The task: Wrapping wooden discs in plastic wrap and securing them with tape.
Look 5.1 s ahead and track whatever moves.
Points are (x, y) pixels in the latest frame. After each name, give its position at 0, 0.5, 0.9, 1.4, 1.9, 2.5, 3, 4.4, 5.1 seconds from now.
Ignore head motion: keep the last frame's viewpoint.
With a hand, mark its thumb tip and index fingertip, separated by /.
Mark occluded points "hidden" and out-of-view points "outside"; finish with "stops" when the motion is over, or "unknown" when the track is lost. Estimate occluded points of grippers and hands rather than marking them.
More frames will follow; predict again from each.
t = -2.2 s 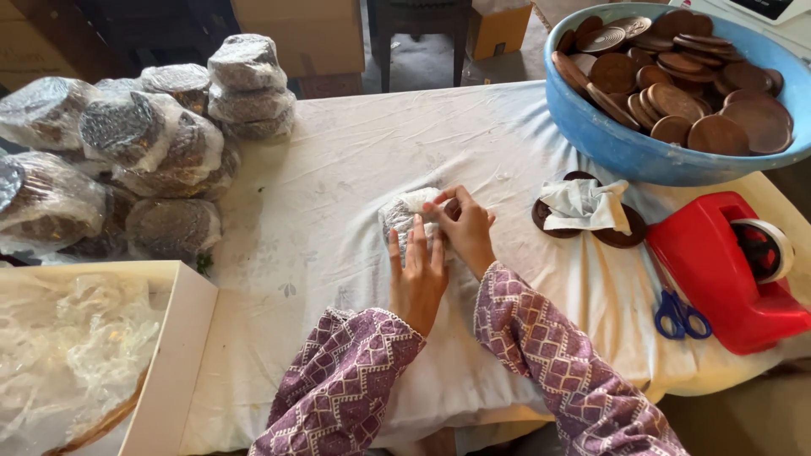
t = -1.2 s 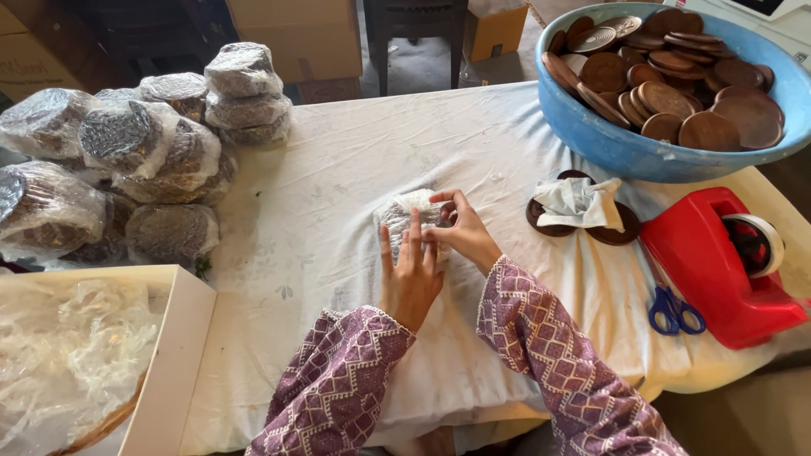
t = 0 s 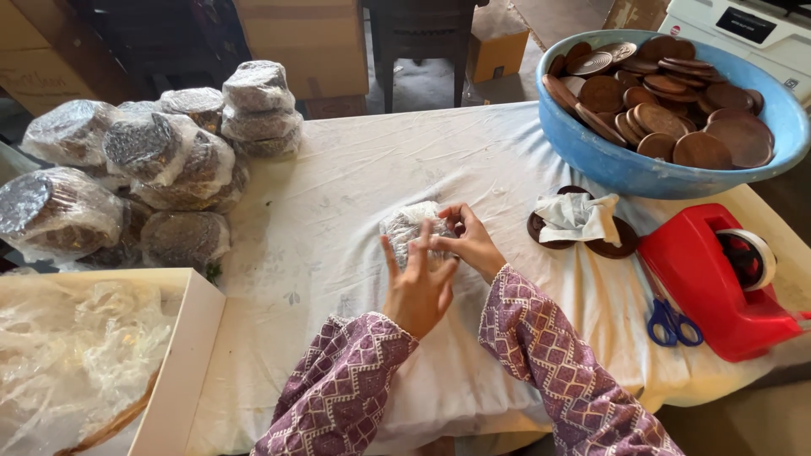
plastic-wrapped stack of wooden discs: (417, 233) (421, 240) (425, 239) (422, 239) (417, 238) (416, 237) (413, 235) (433, 243) (433, 243)
strip of clear tape: hidden hidden hidden hidden hidden hidden hidden (791, 303) (807, 334)
left hand: (449, 288)/(455, 255) (390, 230)/(379, 223) (418, 246)/(420, 226) (414, 241)/(413, 235) (418, 248)/(423, 237) (424, 257)/(420, 250) (430, 259)/(428, 239) (441, 274)/(440, 253) (444, 274)/(442, 253)
right hand: (428, 240)/(441, 216) (449, 215)/(449, 208) (437, 240)/(432, 224) (436, 236)/(434, 230) (437, 239)/(435, 234) (449, 239)/(436, 244) (456, 255)/(439, 246) (810, 311)/(803, 321) outside

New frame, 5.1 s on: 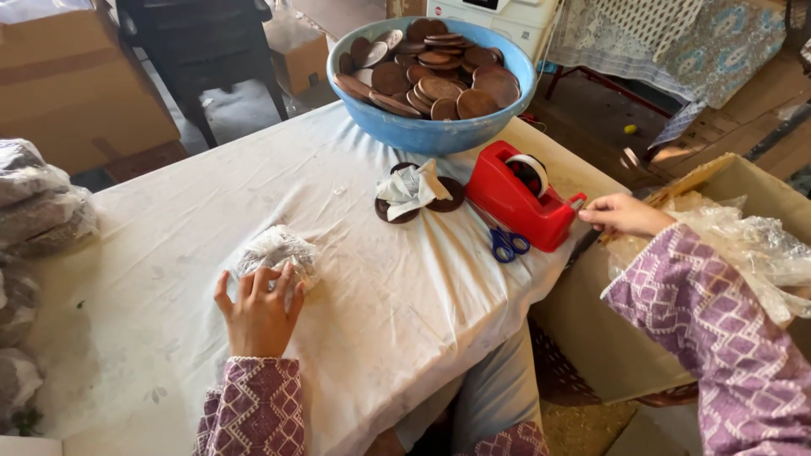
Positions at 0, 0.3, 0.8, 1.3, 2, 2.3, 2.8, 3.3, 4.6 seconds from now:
plastic-wrapped stack of wooden discs: (276, 261) (275, 261) (270, 262) (264, 262) (260, 262) (260, 261) (262, 257) (266, 262) (260, 239)
strip of clear tape: (572, 206) (573, 212) (581, 217) (471, 231) (280, 253) (278, 260) (280, 260) hidden hidden
left hand: (300, 284)/(290, 265) (297, 286)/(287, 267) (295, 286)/(284, 265) (300, 292)/(276, 265) (317, 311)/(284, 262) (317, 311)/(282, 263) (315, 313)/(286, 264) (307, 308)/(284, 264) (250, 274)/(221, 263)
right hand: (584, 216)/(587, 225) (581, 220)/(576, 222) (584, 229)/(583, 224) (437, 230)/(430, 225) (283, 250)/(284, 247) (282, 258)/(284, 249) (283, 255)/(290, 216) (286, 241)/(287, 231) (301, 214)/(286, 211)

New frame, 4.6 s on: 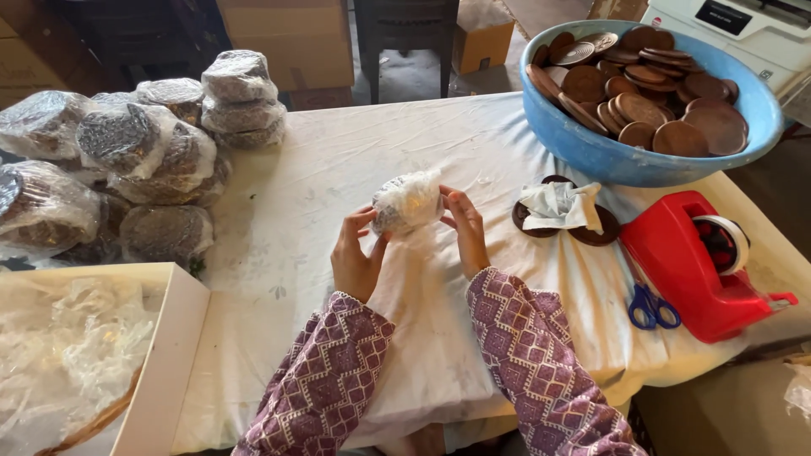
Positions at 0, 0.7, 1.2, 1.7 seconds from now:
plastic-wrapped stack of wooden discs: (408, 204) (405, 237) stops
left hand: (388, 231)/(370, 212) (382, 231)/(360, 223) (400, 237)/(396, 230) (405, 245)/(401, 243)
right hand: (454, 195)/(438, 186) (426, 219)/(433, 204) (417, 243)/(416, 226) (421, 237)/(427, 236)

